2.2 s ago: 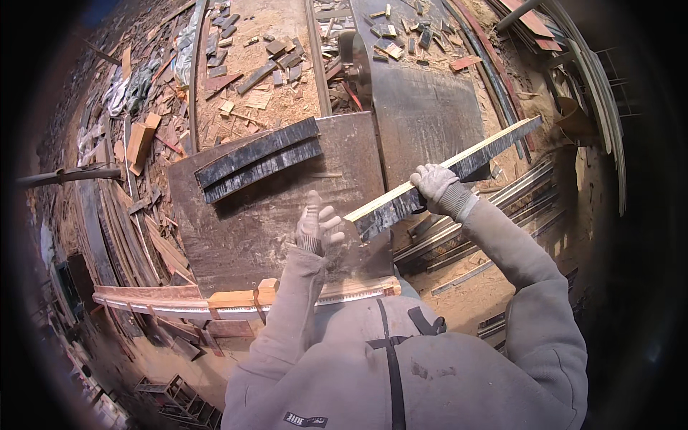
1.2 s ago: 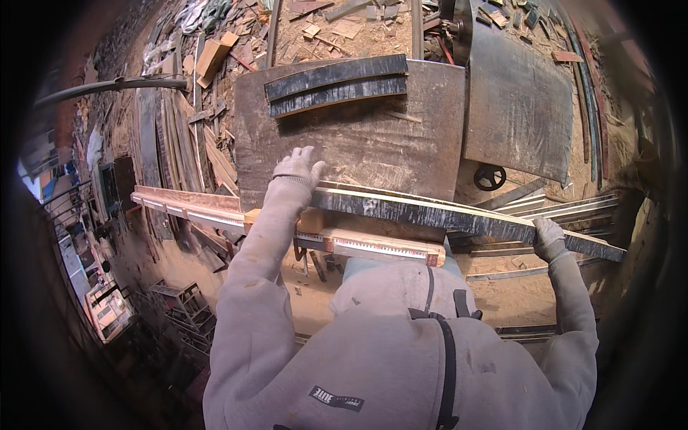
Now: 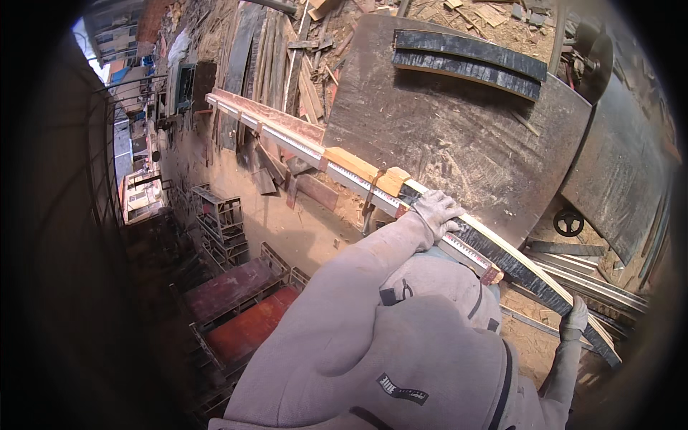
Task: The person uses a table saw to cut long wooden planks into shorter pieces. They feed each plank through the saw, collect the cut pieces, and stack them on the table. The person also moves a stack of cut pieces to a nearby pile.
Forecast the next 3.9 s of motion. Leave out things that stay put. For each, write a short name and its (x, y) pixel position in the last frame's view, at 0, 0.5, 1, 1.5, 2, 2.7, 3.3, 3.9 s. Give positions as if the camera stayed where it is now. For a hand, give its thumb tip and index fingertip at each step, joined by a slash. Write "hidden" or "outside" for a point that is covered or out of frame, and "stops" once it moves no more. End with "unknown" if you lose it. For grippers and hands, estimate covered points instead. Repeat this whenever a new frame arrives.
long black-faced plywood strips: (507, 260) (501, 254) (520, 229) (565, 128) (573, 93) (576, 86) (598, 194) (557, 242)
short black plywood bundle: hidden hidden hidden hidden hidden hidden (503, 58) (424, 88)
sliding saw table with ruler fence: (451, 134) (451, 134) (487, 131) (514, 1) outside outside (474, 0) (433, 121)
left hand: (451, 232)/(456, 215) (431, 212)/(434, 200) (438, 172)/(438, 164) (472, 66)/(470, 63) (483, 30)/(479, 30) (483, 21)/(479, 21) (492, 68)/(482, 53) (428, 102)/(424, 106)
right hand: (570, 307)/(575, 293) (559, 299)/(563, 283) (567, 271)/(571, 254) (598, 179)/(599, 158) (612, 148)/(612, 128) (614, 137)/(615, 117) (597, 208)/(604, 194) (550, 272)/(567, 262)

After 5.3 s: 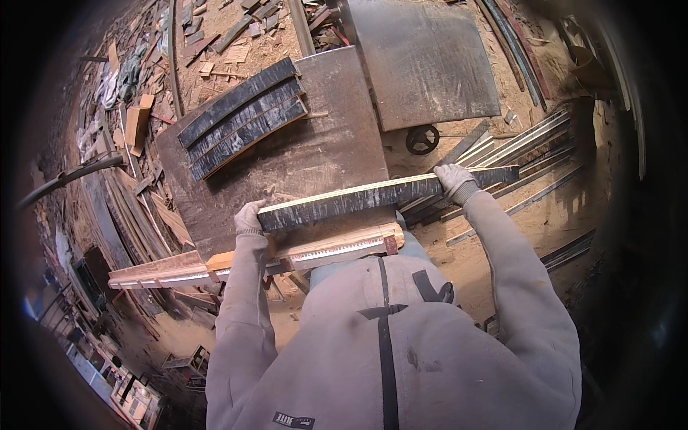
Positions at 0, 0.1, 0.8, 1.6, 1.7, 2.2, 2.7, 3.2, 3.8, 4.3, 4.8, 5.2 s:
long black-faced plywood strips: (385, 195) (382, 197) (409, 224) (411, 224) (417, 225) (407, 218) (365, 49) (365, 45) (364, 40) (431, 34) (470, 156) (475, 188)
short black plywood bundle: hidden hidden hidden hidden hidden hidden hidden hidden hidden (297, 34) (292, 94) (288, 115)
sliding saw table with ruler fence: (285, 167) (285, 167) (285, 167) (285, 167) (285, 167) (299, 169) (264, 20) (264, 13) (263, 10) (260, 4) (249, 62) (292, 182)
left hand: (259, 206)/(264, 204) (255, 204)/(255, 207) (341, 243)/(336, 227) (335, 244)/(333, 228) (337, 244)/(335, 229) (331, 238)/(326, 225) (276, 61)/(275, 59) (276, 58)/(274, 56) (274, 53)/(273, 53) (272, 47)/(269, 49) (305, 117)/(290, 100) (311, 157)/(293, 149)
right hand: (443, 180)/(439, 174) (444, 193)/(443, 179) (471, 211)/(464, 198) (485, 208)/(479, 194) (488, 213)/(481, 199) (471, 204)/(466, 192) (448, 53)/(434, 37) (447, 52)/(436, 35) (445, 47)/(436, 31) (442, 44)/(435, 30) (478, 193)/(490, 177) (476, 224)/(490, 207)

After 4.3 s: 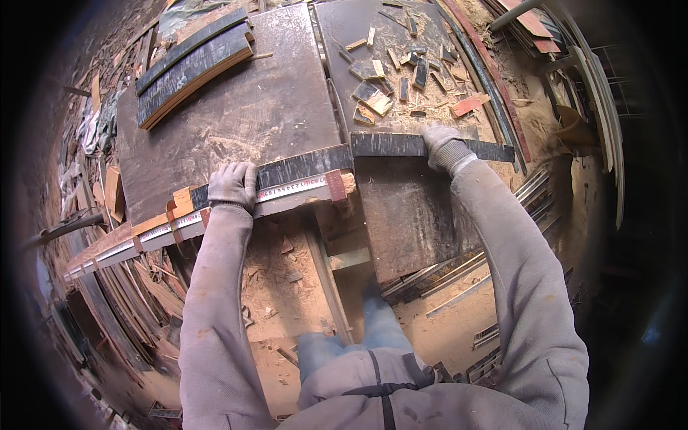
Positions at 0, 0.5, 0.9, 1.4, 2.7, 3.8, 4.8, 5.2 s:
long black-faced plywood strips: (425, 145) (454, 271) (457, 298) (424, 304) (362, 334) (375, 319) (345, 314) (322, 226)
short black plywood bundle: (282, 172) (284, 258) (285, 294) (266, 296) (262, 315) stops
sliding saw table with ruler fence: (237, 105) (229, 179) (283, 305) (283, 305) (283, 305) (283, 305) (278, 289) (257, 199)
left hand: (253, 168)/(249, 168) (294, 255)/(276, 228) (304, 300)/(284, 285) (264, 277)/(273, 282) (303, 347)/(294, 330) (287, 356)/(269, 346) (334, 347)/(321, 315) (301, 272)/(289, 223)
right hand: (435, 158)/(429, 139) (459, 306)/(472, 288) (456, 330)/(470, 312) (441, 326)/(447, 310) (391, 326)/(385, 317) (444, 309)/(438, 299) (418, 300)/(414, 286) (398, 217)/(397, 198)

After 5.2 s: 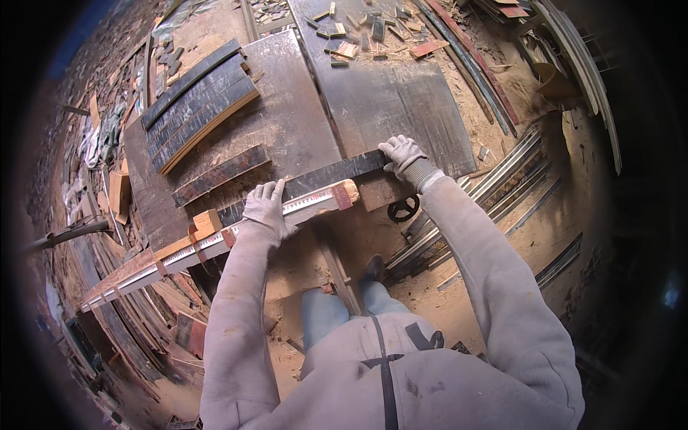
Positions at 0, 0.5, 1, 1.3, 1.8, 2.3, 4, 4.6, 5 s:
long black-faced plywood strips: (312, 181) (291, 128) (277, 144) (291, 201) (308, 277) (250, 225) hidden hidden hidden
reddish-brown plywood bundle: (221, 175) (221, 175) (221, 175) (221, 175) (221, 175) (221, 175) (380, 298) (395, 286) (359, 198)
small black plywood offcut: hidden hidden (398, 154) (402, 198) hidden hidden hidden hidden hidden
sliding saw table with ruler fence: (247, 148) (232, 87) (238, 98) (238, 167) (248, 365) (248, 365) (248, 365) (248, 365) (275, 196)
left hand: (295, 228)/(280, 179) (273, 172)/(262, 127) (278, 183)/(265, 137) (290, 214)/(274, 192) (296, 274)/(297, 271) (226, 227)/(216, 213) (348, 308)/(341, 292) (355, 308)/(341, 275) (328, 238)/(311, 195)
right hand: (386, 168)/(382, 150) (366, 118)/(355, 98) (415, 153)/(397, 162) (408, 214)/(401, 211) (361, 293)/(368, 262) (305, 198)/(310, 198) (434, 266)/(431, 260) (433, 259)/(430, 230) (408, 190)/(388, 163)

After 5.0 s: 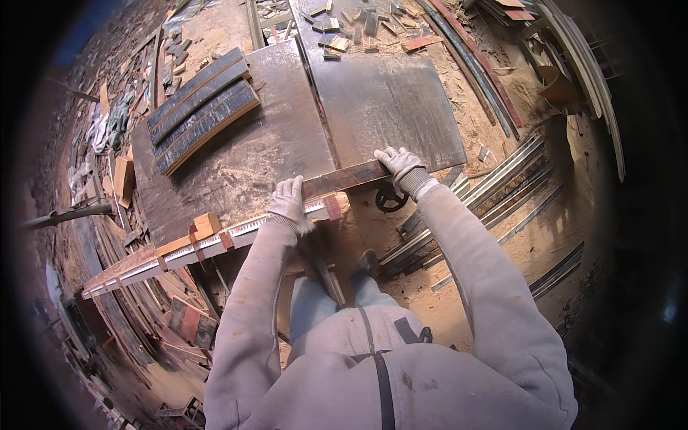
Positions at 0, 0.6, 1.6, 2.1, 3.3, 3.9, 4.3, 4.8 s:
reddish-brown plywood bundle: (342, 180) (312, 87) (302, 71) (437, 155) hidden hidden hidden hidden
stack of short plywood blocks: hidden hidden (435, 185) (481, 290) (597, 334) (601, 334) (588, 356) (576, 376)
sliding saw table with ruler fence: (245, 154) (230, 76) (230, 61) (188, 231) stops
left hand: (314, 221)/(299, 178) (289, 155)/(278, 114) (283, 78)/(272, 75) (466, 288)/(464, 280) (596, 332)/(589, 331) (605, 332)/(596, 337) (590, 353)/(586, 354) (584, 380)/(581, 382)
right hand: (397, 179)/(377, 151) (371, 108)/(363, 98) (429, 202)/(417, 193) (480, 326)/(484, 298) (600, 338)/(600, 335) (603, 330)/(596, 338) (590, 359)/(587, 358) (577, 376)/(575, 376)

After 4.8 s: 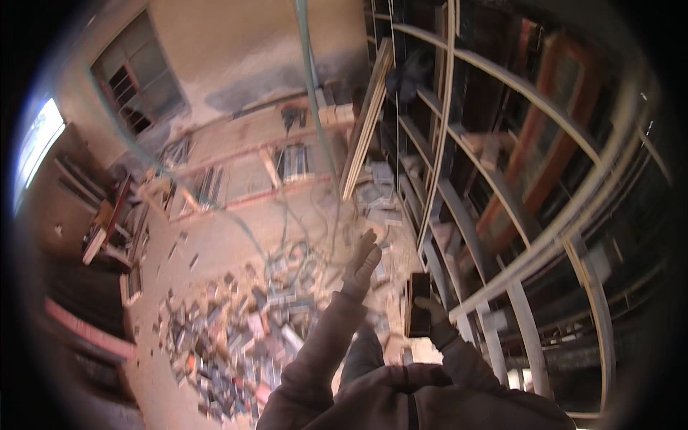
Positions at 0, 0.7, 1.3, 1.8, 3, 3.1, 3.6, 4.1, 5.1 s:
stack of short plywood blocks: (418, 304) (320, 179) hidden hidden hidden hidden hidden hidden hidden
left hand: (373, 253)/(368, 237) (192, 268)/(200, 257) (257, 339)/(257, 342) (373, 368)/(368, 366) unknown
right hand: (416, 303)/(412, 297) (311, 172)/(313, 179) (286, 214)/(289, 218) (312, 369)/(292, 382) outside outside outside unknown

